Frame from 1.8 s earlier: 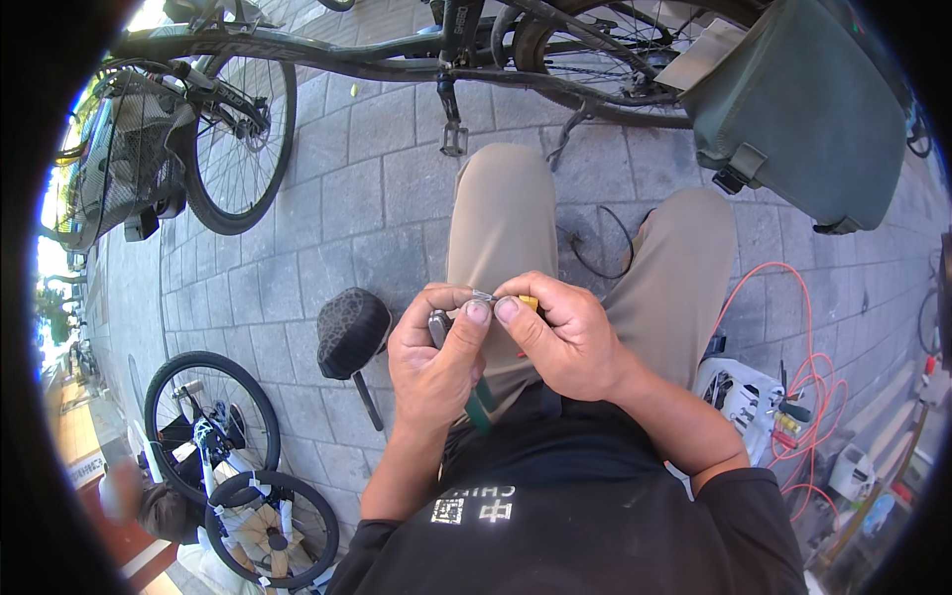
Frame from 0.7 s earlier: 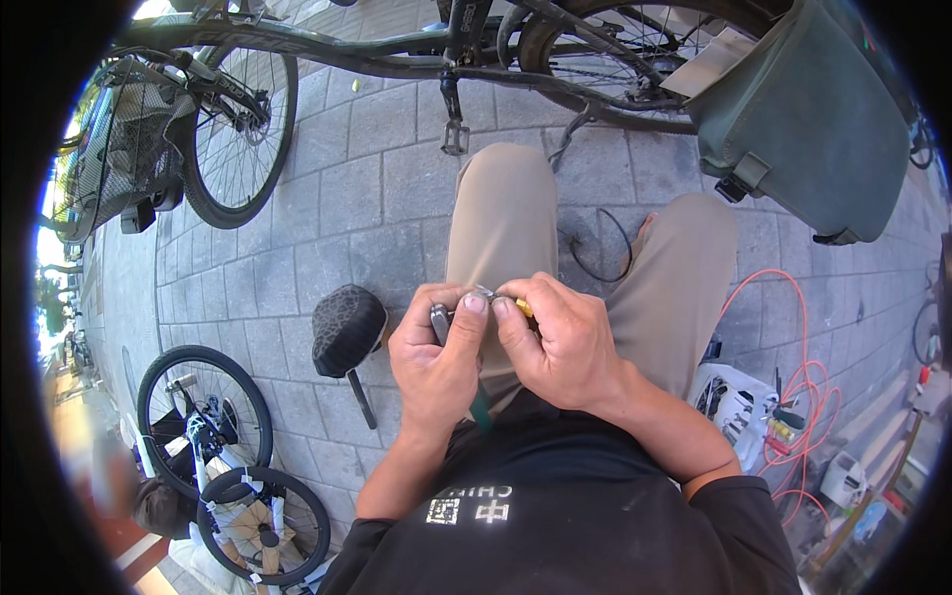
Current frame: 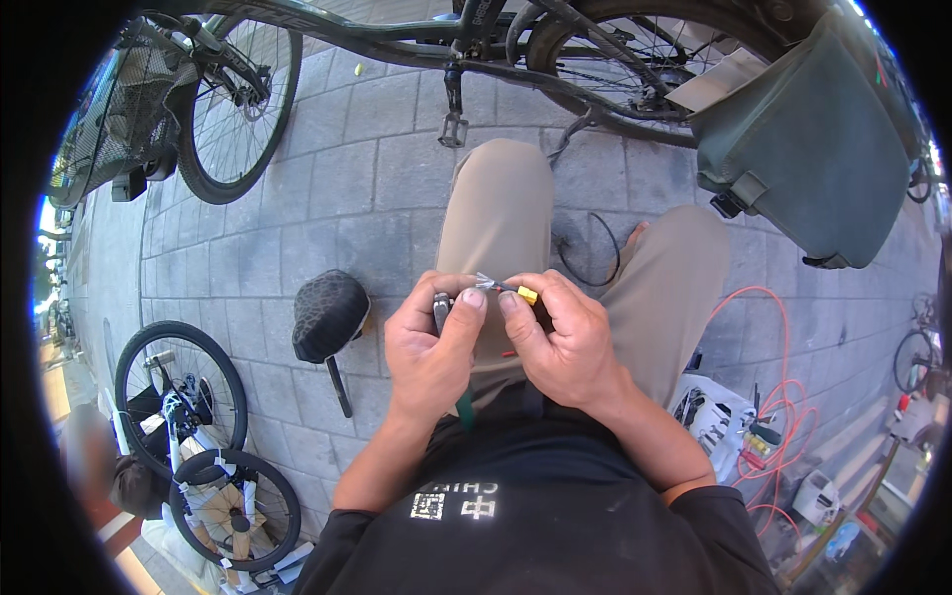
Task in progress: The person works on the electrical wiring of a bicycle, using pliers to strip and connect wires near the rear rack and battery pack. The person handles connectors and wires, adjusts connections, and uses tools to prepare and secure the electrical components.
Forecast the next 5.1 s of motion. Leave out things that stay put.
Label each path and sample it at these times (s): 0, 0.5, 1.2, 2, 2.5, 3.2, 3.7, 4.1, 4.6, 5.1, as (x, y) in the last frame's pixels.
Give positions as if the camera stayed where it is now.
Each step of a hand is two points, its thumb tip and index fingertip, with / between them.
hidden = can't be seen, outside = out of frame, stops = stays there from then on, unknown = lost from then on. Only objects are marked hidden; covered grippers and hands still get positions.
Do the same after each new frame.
yellow connector with short wires: (518, 293) (512, 294) (509, 290) (521, 298) (508, 301) (506, 303) (503, 301) (494, 301) (487, 301) (512, 299)
left hand: (476, 292)/(482, 292) (469, 291)/(477, 294) (468, 286)/(478, 292) (503, 303)/(503, 296) (493, 304)/(487, 308) (488, 296)/(492, 294) (480, 293)/(483, 296) (471, 294)/(476, 301) (459, 283)/(475, 294) (468, 287)/(475, 293)
right hand: (506, 304)/(510, 287) (500, 304)/(505, 284) (498, 300)/(493, 290) (531, 283)/(517, 299) (521, 298)/(507, 296) (512, 302)/(500, 305) (508, 307)/(498, 309) (503, 307)/(492, 309) (499, 311)/(491, 309) (504, 304)/(505, 289)

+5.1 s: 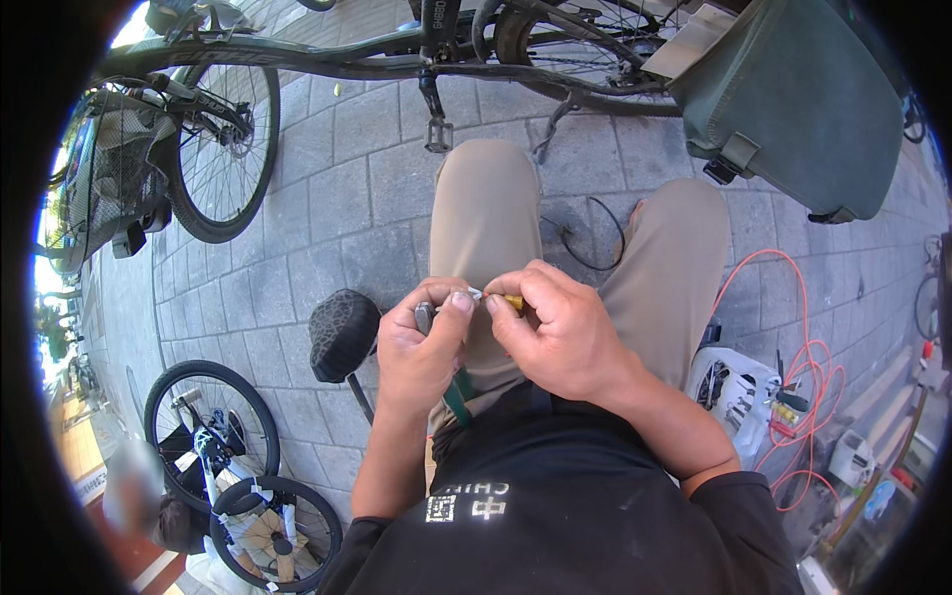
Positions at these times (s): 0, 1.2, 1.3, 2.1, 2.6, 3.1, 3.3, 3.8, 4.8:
green-handled pliers: (445, 369) (443, 369) (448, 369) (466, 167) (479, 160) (526, 201) (522, 202) (517, 223) (524, 196)
yellow connector with short wires: (506, 300) (497, 303) (510, 302) (647, 186) hidden hidden hidden hidden hidden
curved black cable piece: (611, 266) (611, 266) (611, 266) (611, 266) (611, 266) (614, 253) (611, 234) (577, 139) (569, 69)
left hand: (460, 294)/(469, 299) (445, 289)/(459, 286) (457, 294)/(470, 295) (450, 48)/(469, 75) (470, 76)/(485, 107) (538, 127)/(549, 163) (546, 132)/(553, 158) (548, 137)/(547, 148) (529, 91)/(541, 100)
right hand: (497, 307)/(497, 292) (503, 308)/(496, 289) (501, 314)/(492, 296) (634, 195)/(633, 195) (605, 232)/(605, 232) (598, 231)/(601, 232) (588, 209)/(587, 215) (575, 150)/(563, 153) (576, 198)/(562, 212)

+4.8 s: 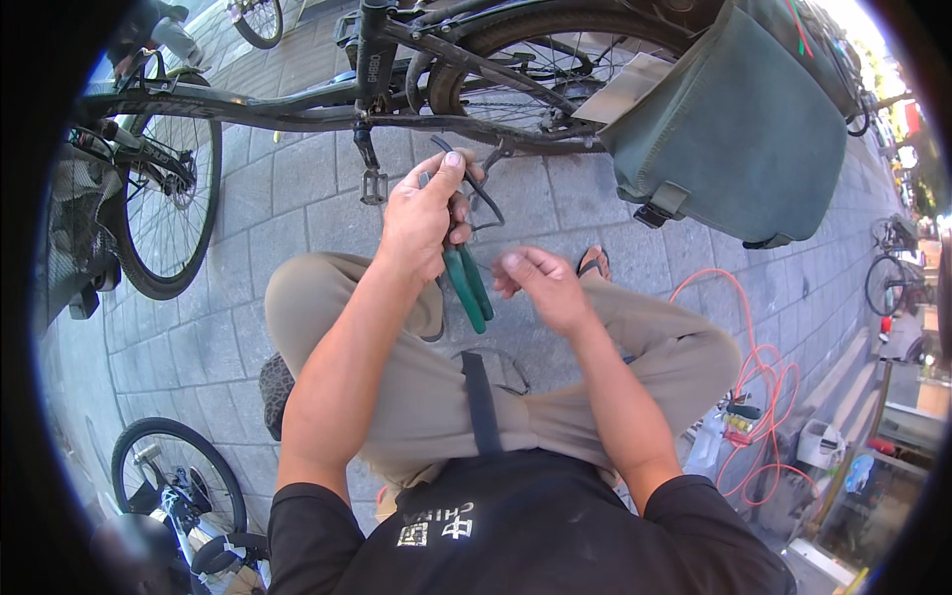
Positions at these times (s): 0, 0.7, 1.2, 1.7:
green-handled pliers: (457, 262) (529, 324) (471, 288) (463, 265)
curved black cable piece: (488, 201) (476, 239) (467, 254) (433, 261)
left hand: (459, 155)/(471, 162) (402, 152)/(425, 146) (406, 168)/(433, 160) (419, 176)/(445, 171)
right hand: (508, 257)/(496, 269) (507, 371)/(510, 364) (468, 317)/(440, 312) (480, 266)/(438, 286)

